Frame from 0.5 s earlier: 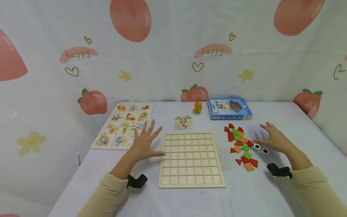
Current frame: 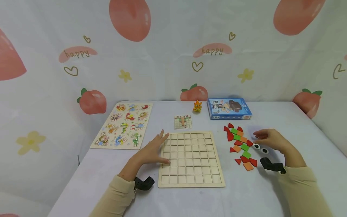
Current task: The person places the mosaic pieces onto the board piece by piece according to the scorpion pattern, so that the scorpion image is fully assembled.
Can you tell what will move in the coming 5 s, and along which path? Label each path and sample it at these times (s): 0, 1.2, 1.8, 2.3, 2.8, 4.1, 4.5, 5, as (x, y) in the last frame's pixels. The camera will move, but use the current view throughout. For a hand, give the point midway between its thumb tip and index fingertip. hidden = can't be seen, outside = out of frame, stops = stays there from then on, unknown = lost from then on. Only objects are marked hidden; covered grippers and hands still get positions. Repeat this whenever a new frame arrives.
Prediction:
red quarter-circle mosaic piece: (249, 143) (250, 143) (250, 137) (238, 132) (231, 132) (214, 133) (211, 133) (210, 135)
right hand: (252, 140) (248, 144) (247, 137) (238, 132) (232, 132) (212, 133) (210, 133) (208, 133)

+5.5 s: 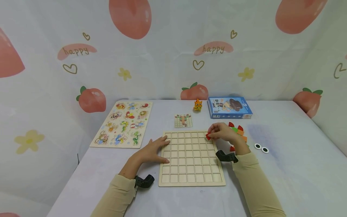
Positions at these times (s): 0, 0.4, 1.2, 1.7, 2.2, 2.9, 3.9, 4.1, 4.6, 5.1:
right hand: (208, 135) (208, 138) (207, 139) (210, 137) (221, 136) (237, 145) (252, 154) (253, 158) (252, 162) (252, 163)

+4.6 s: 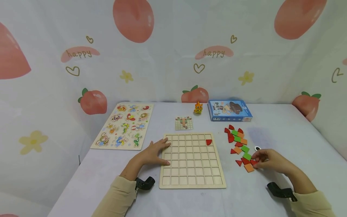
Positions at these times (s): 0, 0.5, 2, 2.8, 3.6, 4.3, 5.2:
red quarter-circle mosaic piece: (254, 162) (254, 162) (234, 146) (213, 136) (204, 132) (202, 136) (202, 137)
right hand: (252, 164) (252, 165) (231, 146) (212, 135) (202, 130) (200, 134) (201, 136)

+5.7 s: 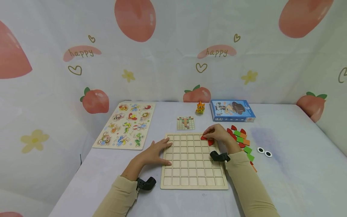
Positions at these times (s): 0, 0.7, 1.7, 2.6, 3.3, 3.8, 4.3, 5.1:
right hand: (203, 136) (207, 133) (228, 136) (246, 149) (251, 159) (250, 160) stops

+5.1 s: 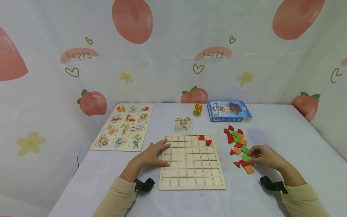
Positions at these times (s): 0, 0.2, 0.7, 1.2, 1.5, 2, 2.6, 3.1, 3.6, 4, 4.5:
green square mosaic piece: (246, 158) (247, 158) (246, 155) (235, 147) (226, 140) (212, 138) (203, 140) (202, 143) stops
right hand: (246, 161) (246, 161) (246, 155) (234, 146) (225, 140) (211, 137) (202, 139) stops

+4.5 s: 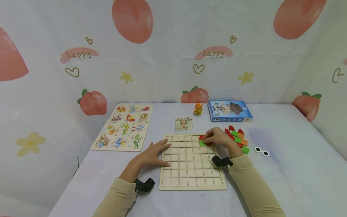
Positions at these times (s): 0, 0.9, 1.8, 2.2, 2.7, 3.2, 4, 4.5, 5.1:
small red mosaic piece: (239, 146) (239, 146) (239, 146) (239, 146) (239, 146) (238, 145) (237, 145) (232, 138) (220, 137)
right hand: (202, 142) (208, 137) (223, 137) (231, 140) (237, 145) (239, 147) (237, 147) (231, 139) (218, 136)

